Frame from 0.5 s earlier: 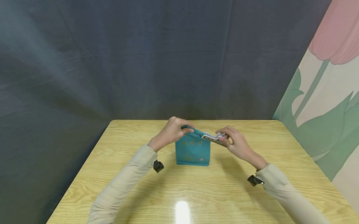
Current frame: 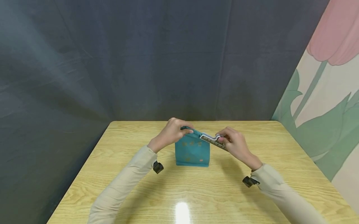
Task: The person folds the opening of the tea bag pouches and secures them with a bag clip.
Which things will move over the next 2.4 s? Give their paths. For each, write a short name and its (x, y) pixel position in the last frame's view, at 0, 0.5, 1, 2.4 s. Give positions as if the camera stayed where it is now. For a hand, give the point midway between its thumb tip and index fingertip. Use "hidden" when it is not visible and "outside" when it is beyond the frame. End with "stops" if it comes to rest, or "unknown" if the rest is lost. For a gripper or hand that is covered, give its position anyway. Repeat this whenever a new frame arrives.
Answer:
right hand: (221, 137) (218, 136) (218, 136) (215, 133)

